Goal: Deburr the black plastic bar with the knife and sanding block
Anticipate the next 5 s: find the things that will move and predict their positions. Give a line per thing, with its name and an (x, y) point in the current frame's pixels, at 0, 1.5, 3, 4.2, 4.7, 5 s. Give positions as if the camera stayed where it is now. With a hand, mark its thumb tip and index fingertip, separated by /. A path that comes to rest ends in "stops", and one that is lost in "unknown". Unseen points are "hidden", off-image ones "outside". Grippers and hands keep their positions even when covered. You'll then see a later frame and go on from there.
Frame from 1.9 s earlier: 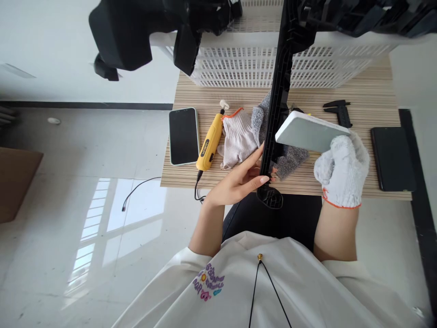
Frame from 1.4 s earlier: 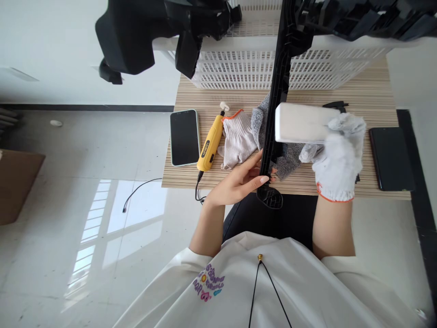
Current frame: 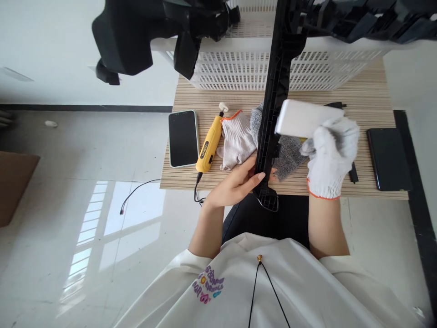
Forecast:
long black plastic bar: (276, 94) (267, 88) (268, 89) (275, 88) (275, 89) (252, 94)
white sanding block: (309, 120) (284, 115) (305, 132) (297, 118) (317, 99) (294, 111)
left hand: (266, 175)/(278, 163) (268, 177)/(271, 169) stops
right hand: (317, 130)/(330, 129) (296, 110)/(296, 110) (332, 105)/(315, 116) (309, 118)/(311, 112) (331, 109)/(336, 102) (303, 123)/(307, 120)

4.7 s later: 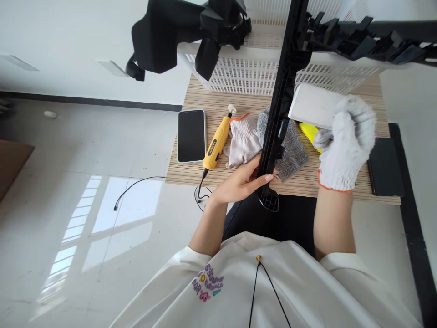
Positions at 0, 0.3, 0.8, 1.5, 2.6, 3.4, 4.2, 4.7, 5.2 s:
long black plastic bar: (282, 96) (261, 99) (262, 100) (260, 105) (280, 102) (301, 101) (299, 101) (298, 104) (300, 101)
white sanding block: (320, 107) (299, 116) (297, 118) (279, 135) (291, 131) (301, 127) (298, 135) (294, 144) (292, 134)
left hand: (274, 178)/(275, 172) (273, 178)/(274, 171) (270, 170)/(278, 170) (268, 166)/(275, 170) (270, 171)/(275, 175) (271, 167)/(269, 173) (271, 167)/(269, 173) (269, 167)/(270, 168) (268, 166)/(266, 172)
right hand: (332, 116)/(336, 110) (306, 127)/(310, 124) (302, 127)/(304, 123) (289, 138)/(289, 133) (290, 147)/(296, 127) (300, 146)/(304, 123) (307, 131)/(311, 135) (308, 136)/(309, 140) (304, 133)/(307, 146)

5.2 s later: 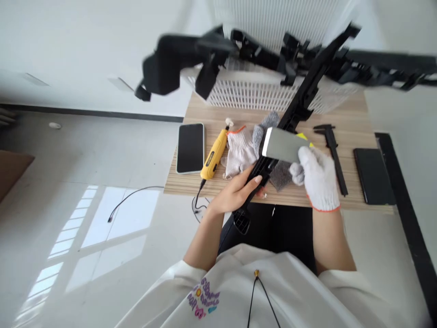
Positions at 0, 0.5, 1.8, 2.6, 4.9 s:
long black plastic bar: (292, 118) (259, 134) (283, 138) (280, 131) (277, 138)
white sanding block: (286, 147) (305, 150) (310, 132) (305, 131) (304, 135)
left hand: (264, 177)/(263, 183) (255, 169)/(257, 176) (187, 165)/(183, 148) (185, 183)/(193, 172) unknown
right hand: (296, 146)/(301, 158) (316, 161)/(312, 147) (287, 157)/(318, 135) (282, 159)/(310, 134) (282, 160)/(313, 139)

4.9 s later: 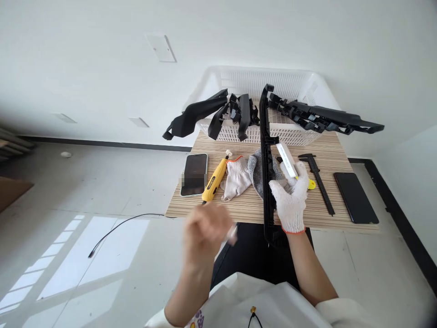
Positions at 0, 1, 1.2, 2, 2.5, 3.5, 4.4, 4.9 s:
long black plastic bar: (266, 164) (278, 173) (272, 179) (271, 179) (271, 181) (273, 173) stops
white sanding block: (287, 161) (282, 172) (276, 172) stops
ribbed black plastic trim piece: (244, 113) (244, 113) (238, 105) (235, 101) (223, 102) (210, 104) stops
right hand: (271, 182)/(295, 164) (286, 174)/(291, 174) (280, 174)/(286, 172) (279, 175)/(285, 173) (280, 175)/(286, 173) (280, 176)/(288, 173) stops

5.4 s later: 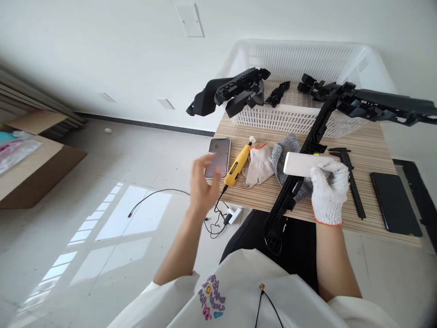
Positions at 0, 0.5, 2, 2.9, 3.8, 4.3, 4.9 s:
long black plastic bar: (300, 166) (290, 173) (287, 172) stops
white sanding block: (307, 165) (303, 161) (312, 149) (320, 132) (334, 126) (314, 131) (319, 132)
left hand: (220, 168)/(217, 155) (298, 188)/(286, 171) (295, 190)/(287, 167) (293, 189)/(283, 168) stops
right hand: (311, 169)/(323, 169) (295, 172)/(306, 166) (319, 156)/(327, 153) (322, 142)/(330, 139) (331, 138)/(344, 122) (327, 126)/(329, 125) (323, 134)/(326, 129)

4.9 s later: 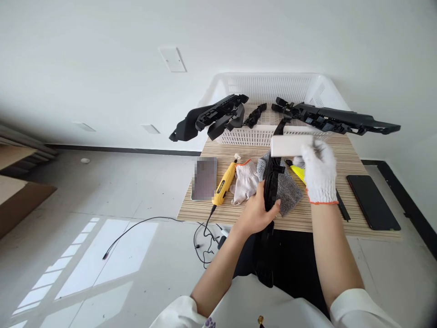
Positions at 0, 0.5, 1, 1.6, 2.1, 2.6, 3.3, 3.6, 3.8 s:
long black plastic bar: (271, 187) (271, 187) (270, 188) (268, 188) (269, 185) (271, 180) (268, 181) (271, 175) (267, 181)
white sanding block: (292, 146) (294, 148) (318, 146) (284, 171) (282, 178) (276, 194) (290, 178) (282, 182) (287, 175)
left hand: (279, 201)/(268, 182) (279, 201)/(268, 183) (280, 200)/(269, 184) (278, 200)/(267, 185) (279, 201)/(270, 185) (282, 203)/(274, 194) (279, 200)/(274, 186) (268, 203)/(271, 189) (268, 196)/(269, 188)
right hand: (295, 147)/(298, 142) (297, 150)/(302, 145) (321, 151)/(323, 147) (304, 159)/(306, 153) (300, 164)/(301, 155) (290, 181)/(292, 179) (290, 176)/(292, 179) stops

